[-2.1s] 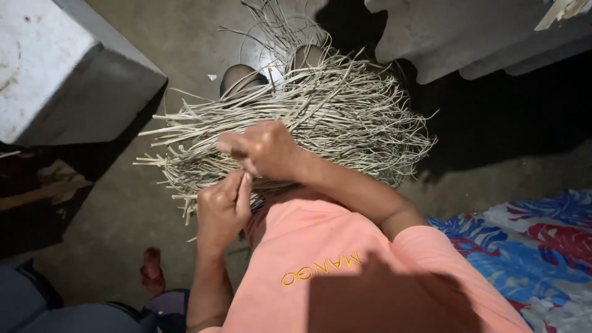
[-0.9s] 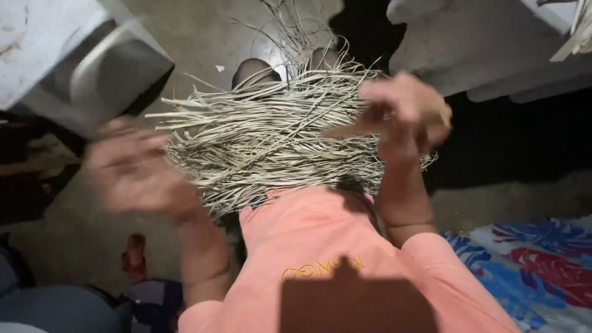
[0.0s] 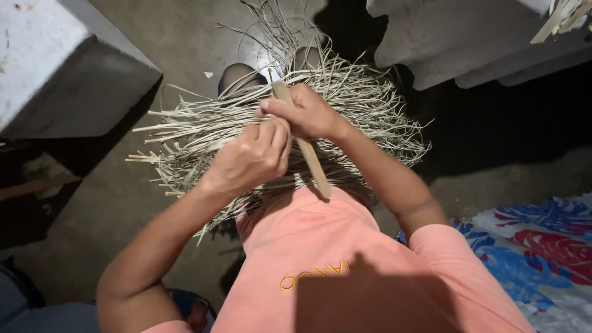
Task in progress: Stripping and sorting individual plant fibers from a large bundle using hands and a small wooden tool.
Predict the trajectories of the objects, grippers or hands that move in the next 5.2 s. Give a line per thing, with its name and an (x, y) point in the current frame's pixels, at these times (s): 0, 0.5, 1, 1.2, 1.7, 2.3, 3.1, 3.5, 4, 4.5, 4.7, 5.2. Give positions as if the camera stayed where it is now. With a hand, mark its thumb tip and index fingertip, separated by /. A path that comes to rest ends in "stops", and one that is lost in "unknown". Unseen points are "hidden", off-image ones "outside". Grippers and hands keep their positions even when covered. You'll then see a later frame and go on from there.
flat wooden stick tool: (304, 142) (349, 95) (353, 106) (355, 113) (341, 122) (430, 120) (287, 130) (257, 140) (220, 154) (281, 121) (307, 84) (296, 134)
small bunch of pale fiber strips: (275, 116) (304, 118) (278, 108) (305, 107) (300, 121) (296, 114) (230, 147) (216, 128) (186, 126) (252, 94) (263, 79) (222, 81)
left hand: (278, 134)/(279, 119) (251, 164)/(258, 151) (183, 159)/(193, 137) (252, 138)/(261, 119) (259, 152)/(258, 144) (140, 150)/(141, 141) (187, 180)/(189, 175) (104, 237)/(113, 244) (166, 114)/(181, 111) (231, 148)/(229, 125) (207, 161)/(214, 162) (217, 124)/(232, 130)
right hand: (260, 105)/(279, 129) (335, 47)/(336, 49) (406, 38)/(411, 31) (357, 57)/(340, 77) (333, 67)/(339, 98) (446, 72)/(446, 95) (254, 108)/(274, 120) unknown

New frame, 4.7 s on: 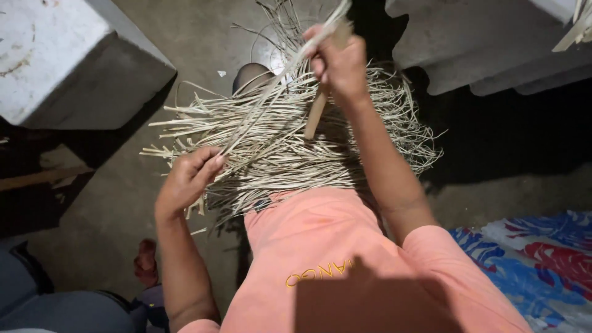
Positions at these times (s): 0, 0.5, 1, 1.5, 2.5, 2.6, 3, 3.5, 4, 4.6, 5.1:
flat wooden stick tool: (326, 85) (313, 135) (288, 118) (297, 126) (339, 37) (350, 31) (377, 55) (335, 82) (300, 110) (301, 116) hidden
small bunch of pale fiber strips: (282, 79) (241, 79) (283, 55) (289, 70) (307, 109) (309, 117) (222, 139) (301, 134) (289, 117) (287, 120) (312, 129)
left hand: (222, 158)/(230, 159) (235, 122)/(249, 128) (256, 138)/(271, 145) (264, 143)/(278, 151) (283, 185)/(286, 209) (268, 210)/(266, 242) (118, 292)/(79, 295) (266, 160)/(271, 171) (311, 146)/(302, 134) (295, 131)/(297, 142) (283, 198)/(287, 192)
right hand: (313, 28)/(303, 35) (289, 99)/(286, 121) (290, 90)/(262, 89) (293, 108)/(263, 106) (321, 16)/(313, 39) outside/(335, 24) outside/(376, 30) (313, 57)/(336, 92) (294, 109)/(308, 109) (291, 109)/(306, 115) (332, 34)/(347, 71)

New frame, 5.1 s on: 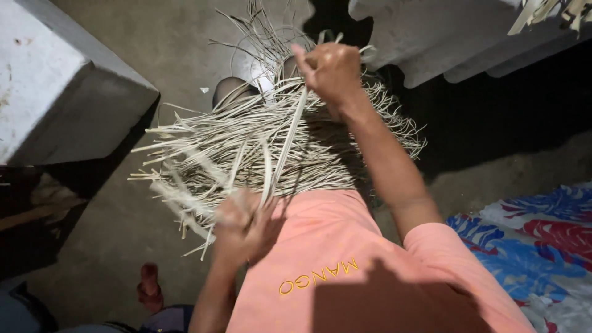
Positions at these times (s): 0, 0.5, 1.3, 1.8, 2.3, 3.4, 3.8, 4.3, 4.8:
flat wooden stick tool: hidden hidden hidden hidden hidden (340, 103) (342, 107) (330, 112) (314, 120)
small bunch of pale fiber strips: (289, 139) (273, 148) (281, 128) (280, 148) (275, 131) (271, 144) (242, 154) (194, 147) (177, 111)
left hand: (267, 208)/(270, 202) (268, 167)/(249, 149) (281, 156)/(275, 172) (278, 168)/(265, 154) (288, 155)/(281, 164) (239, 221)/(244, 219) (166, 250)/(167, 247) (35, 266)/(47, 227) (196, 135)/(209, 128)
right hand: (297, 47)/(317, 80) (261, 106)/(282, 119) (280, 97)/(296, 111) (275, 111)/(291, 117) (277, 131)/(293, 131) (311, 46)/(329, 75) (317, 46)/(334, 72) (319, 56)/(335, 62) (283, 111)/(287, 109)

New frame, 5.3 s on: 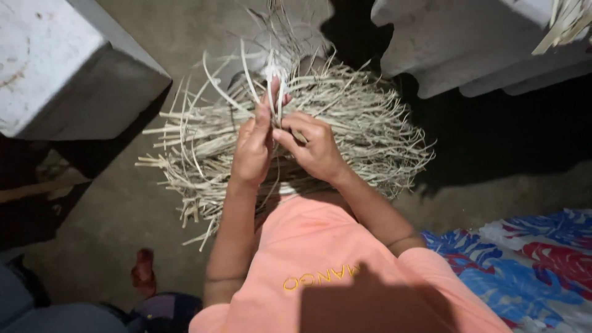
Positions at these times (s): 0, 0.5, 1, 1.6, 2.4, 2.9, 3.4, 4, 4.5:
flat wooden stick tool: (301, 138) (310, 139) (311, 138) (305, 144) (376, 116) (368, 143) (331, 145) (327, 149) (331, 160)
small bunch of pale fiber strips: (275, 97) (276, 97) (274, 97) (268, 95) (173, 162) (309, 71) (284, 99) (288, 101) (261, 145)
left hand: (257, 105)/(286, 84) (290, 119)/(292, 94) (295, 121)/(285, 89) (278, 120)/(289, 120) unknown
right hand: (275, 133)/(279, 133) (291, 123)/(289, 135) (294, 122)/(288, 135) (287, 133)/(284, 144) (362, 112)/(358, 105) (353, 115)/(347, 123) (315, 142)/(308, 145) (312, 146)/(309, 150) (313, 151)/(312, 152)

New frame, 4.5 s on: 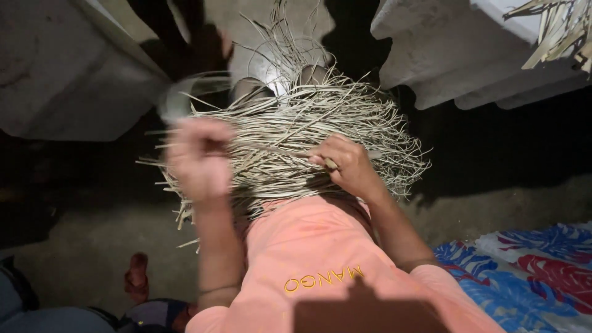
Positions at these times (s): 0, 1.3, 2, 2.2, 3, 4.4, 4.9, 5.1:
flat wooden stick tool: (331, 165) (585, 109) (355, 171) (342, 147) (325, 103) (298, 116) (353, 69) (319, 99)
small bunch of pale fiber strips: hidden hidden hidden hidden (265, 117) (275, 71) (263, 67) (266, 87)
left hand: (197, 138)/(220, 131) (221, 150)/(227, 141) (157, 124)/(164, 117) (176, 132)/(179, 128) (228, 163)/(232, 157) (267, 116)/(273, 126) (247, 124)/(256, 133) (261, 118)/(268, 128)
right hand: (314, 155)/(313, 156) outside (343, 153)/(337, 160) (324, 145)/(317, 141) (327, 96)/(312, 81) (270, 110)/(277, 115) (345, 50)/(331, 56) (305, 79)/(300, 92)

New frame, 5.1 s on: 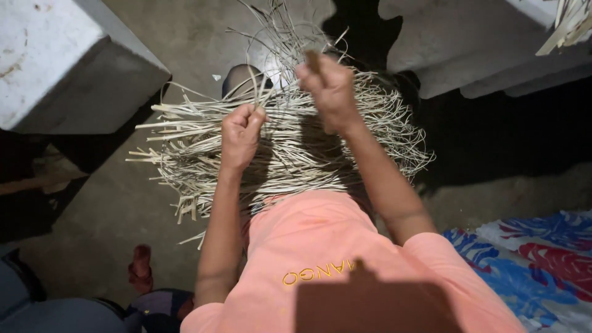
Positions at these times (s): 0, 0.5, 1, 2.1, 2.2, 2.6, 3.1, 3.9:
flat wooden stick tool: (320, 91) (287, 108) (288, 105) (361, 42) (368, 36) (279, 124) (278, 130) (363, 35)
small bunch of pale fiber strips: (264, 79) (275, 80) (275, 66) (309, 93) (301, 93) (285, 130) (281, 136) (324, 111)
left hand: (260, 112)/(266, 122) (274, 125)/(276, 129) (277, 121)/(277, 126) (278, 183)/(276, 197) (270, 161)/(264, 176) (284, 151)/(270, 171) (281, 150)/(267, 171) (281, 200)/(272, 213)
right hand: (304, 69)/(300, 83) (264, 93)/(273, 106) (264, 88)/(277, 106) unknown

